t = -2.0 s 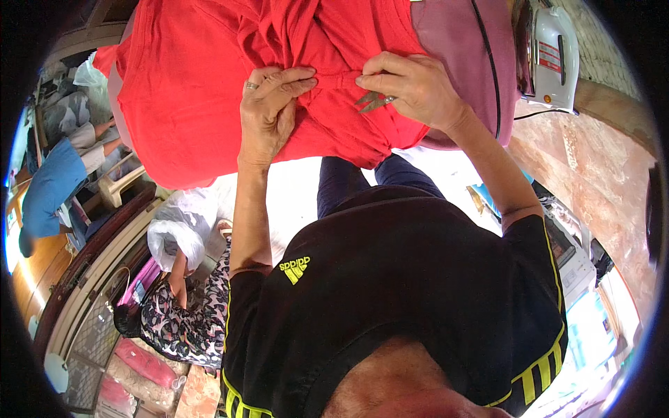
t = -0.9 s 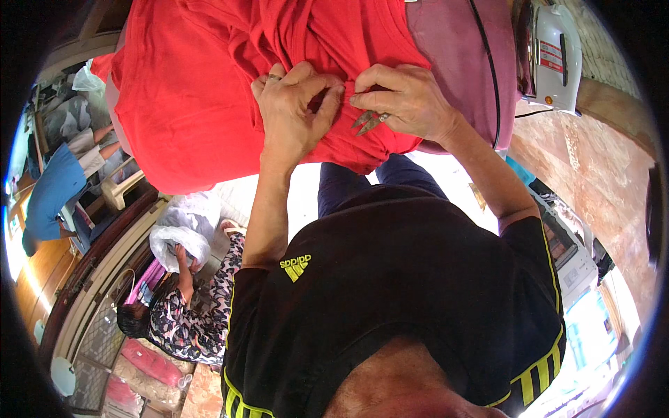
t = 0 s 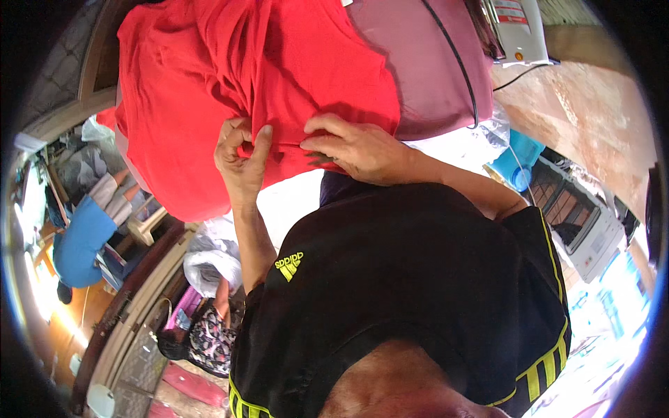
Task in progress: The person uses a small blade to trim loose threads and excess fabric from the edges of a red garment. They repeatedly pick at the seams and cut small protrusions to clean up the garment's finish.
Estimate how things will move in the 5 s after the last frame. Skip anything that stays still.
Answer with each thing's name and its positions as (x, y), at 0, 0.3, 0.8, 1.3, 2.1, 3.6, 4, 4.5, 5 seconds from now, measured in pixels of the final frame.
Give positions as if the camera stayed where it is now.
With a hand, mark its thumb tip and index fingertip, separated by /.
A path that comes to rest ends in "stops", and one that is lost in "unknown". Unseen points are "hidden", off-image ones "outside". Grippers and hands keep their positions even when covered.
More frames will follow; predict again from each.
red garment: (246, 94) (252, 83) (251, 85) (258, 86) (270, 73) (245, 84) (253, 88) (271, 86) (273, 85)
small metal thread snips: (322, 158) (363, 152) (367, 176) (381, 35) (467, 72) (343, 67) (395, 72) (411, 98) (391, 94)
left hand: (269, 132)/(256, 140) (278, 120)/(291, 87) (277, 114)/(297, 105) (351, 28)/(353, 24) (372, 26)/(369, 14) (328, 60)/(326, 58) (328, 26)/(323, 23) (365, 99)/(381, 82) (370, 75)/(367, 73)
right hand: (327, 155)/(311, 146) (360, 157)/(348, 141) (356, 178)/(357, 173) (356, 44)/(371, 20) (444, 58)/(453, 53) (343, 75)/(347, 62) (386, 85)/(386, 70) (394, 94)/(395, 93) (397, 103)/(394, 89)

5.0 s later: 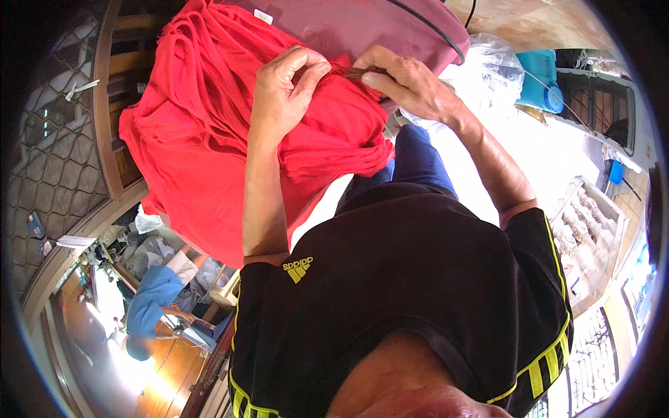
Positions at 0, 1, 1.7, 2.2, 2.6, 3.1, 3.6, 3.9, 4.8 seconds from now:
red garment: (246, 120) (248, 121) (243, 124) (236, 127) (235, 121) (235, 120) (248, 140) (254, 143) (254, 135)
small metal thread snips: (355, 72) (371, 65) (357, 72) (319, 69) (344, 58) (333, 37) (347, 70) (356, 50) (342, 39)
left hand: (326, 66)/(323, 67) (343, 85)/(333, 65) (293, 71)/(292, 78) (294, 61)/(290, 66) (274, 41)/(269, 32) (300, 77)/(289, 65) (301, 109)/(297, 104) (312, 94)/(302, 89) (326, 81)/(321, 76)
right hand: (364, 77)/(358, 67) (355, 77)/(352, 70) (349, 86)/(350, 60) (323, 78)/(319, 62) (340, 65)/(331, 51) (328, 56)/(299, 50) (346, 60)/(329, 64) (342, 63)/(325, 63) (330, 57)/(317, 48)

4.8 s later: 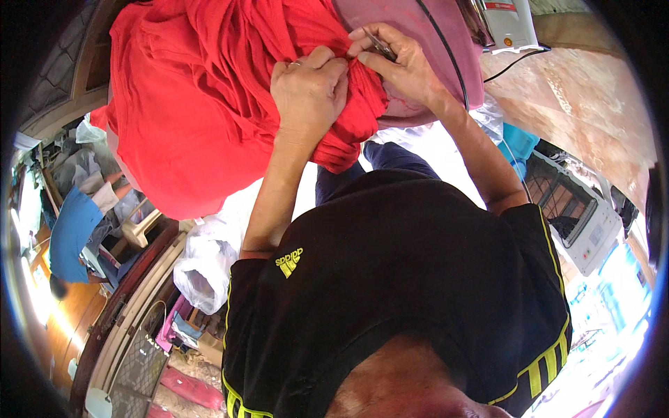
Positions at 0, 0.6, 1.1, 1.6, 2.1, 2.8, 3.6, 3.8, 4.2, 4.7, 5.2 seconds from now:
red garment: (246, 89) (237, 85) (238, 87) (236, 83) (237, 86) (233, 86) (235, 82) (236, 78) (234, 78) (237, 85) (237, 85)
small metal thread snips: (380, 46) (348, 65) (363, 52) (359, 39) (362, 25) (417, 13) (360, 30) (361, 22) (342, 54) (416, 25) (388, 44)
left hand: (342, 73)/(341, 67) (320, 61)/(319, 60) (369, 138)/(376, 134) (319, 72)/(310, 59) (311, 65)/(311, 56) (311, 63)/(309, 39) (323, 55)/(325, 43) (325, 48)/(323, 41) (316, 45)/(313, 42) (388, 107)/(399, 103) (416, 104)/(417, 85)
right hand: (360, 55)/(353, 40) (353, 75)/(346, 58) (360, 66)/(341, 49) (341, 46)/(338, 42) (343, 31)/(333, 26) (375, 30)/(376, 32) (337, 35)/(339, 37) (336, 25)/(339, 24) (342, 63)/(346, 48) (408, 31)/(412, 18) (382, 60)/(392, 33)

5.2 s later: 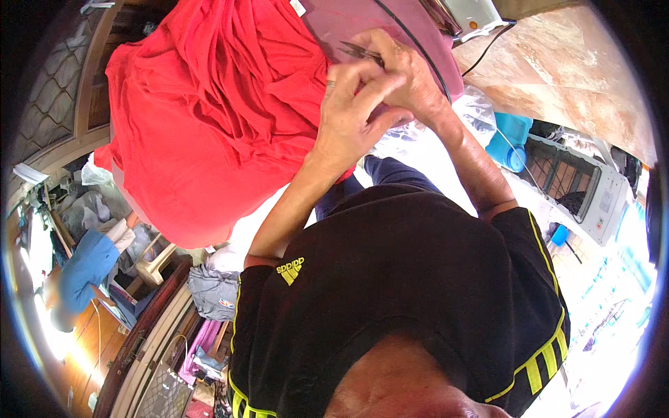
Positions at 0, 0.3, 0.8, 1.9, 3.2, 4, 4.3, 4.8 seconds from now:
red garment: (230, 110) (230, 110) (230, 110) (234, 110) (239, 102) (235, 96) (230, 105) (231, 114)
small metal thread snips: (362, 52) (404, 53) (444, 46) (363, 77) (346, 88) (377, 54) (328, 56) (358, 99)
left hand: (396, 101)/(392, 83) (394, 135)/(387, 133) (401, 165)/(404, 156) (310, 118)/(305, 110) (332, 83)/(328, 85) (331, 99)/(321, 83) (292, 98)/(289, 90) (310, 119)/(307, 114)
right hand: (358, 68)/(363, 41) (388, 72)/(398, 38) (417, 47)/(424, 31) (347, 87)/(336, 68) (350, 93)/(349, 83) (353, 66)/(343, 43) (332, 68)/(317, 59) (358, 95)/(343, 90)

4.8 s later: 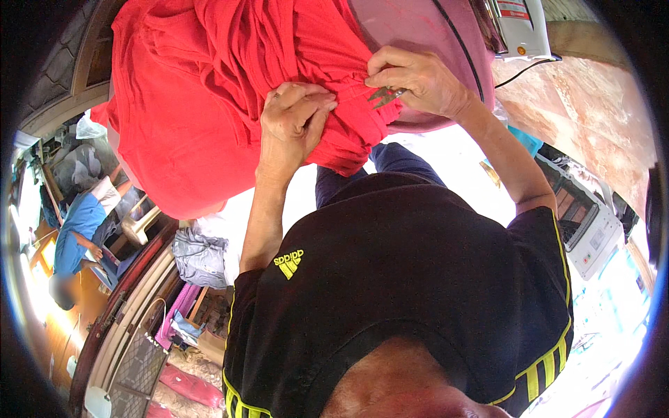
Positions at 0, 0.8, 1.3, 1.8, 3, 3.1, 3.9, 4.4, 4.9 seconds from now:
red garment: (247, 89) (242, 84) (234, 90) (244, 85) (239, 85) (240, 85) (253, 70) stops
small metal thread snips: (387, 94) (367, 82) (367, 50) (300, 154) (264, 150) (267, 157) (471, 57) (383, 72) (414, 32)
left hand: (332, 107)/(331, 101) (339, 88)/(336, 75) (348, 81)/(343, 69) (263, 121)/(244, 109) (176, 60)/(154, 48) (188, 57)/(188, 33) (340, 45)/(339, 27) (347, 15)/(344, 17) (338, 49)/(335, 31)
right hand: (387, 89)/(373, 81) (358, 83)/(351, 72) (353, 61)/(347, 42) (311, 154)/(290, 138) (276, 153)/(263, 140) (278, 155)/(264, 144) (454, 39)/(454, 44) (366, 73)/(384, 63) (391, 26)/(392, 31)

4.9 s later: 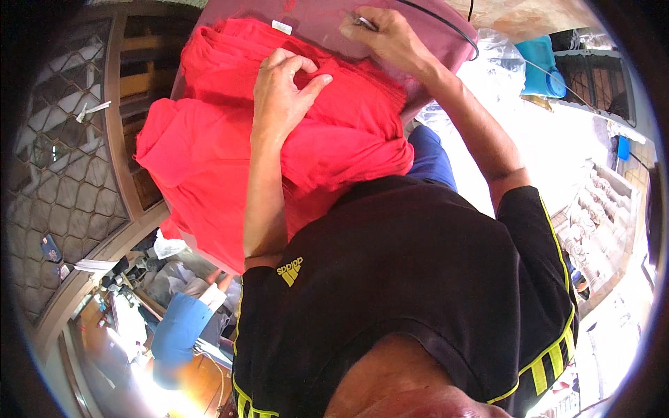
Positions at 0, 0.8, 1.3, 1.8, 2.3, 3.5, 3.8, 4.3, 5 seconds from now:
small metal thread snips: (365, 23) (372, 66) (386, 57) (345, 61) (344, 64) (359, 69) (356, 55) (356, 52) (353, 58)
left hand: (324, 77)/(310, 66) (354, 87)/(343, 61) (337, 64)/(333, 65) (326, 52)/(320, 59) (331, 48)/(328, 57) (321, 68)/(330, 55) (328, 69)/(331, 57) (322, 60)/(319, 57) (316, 52)/(314, 52)
right hand: (345, 32)/(350, 35) (362, 73)/(359, 59) (376, 63)/(374, 49) (347, 68)/(345, 56) (347, 67)/(345, 59) (348, 73)/(335, 58) (340, 62)/(335, 55) (356, 57)/(353, 47) (358, 63)/(349, 54)

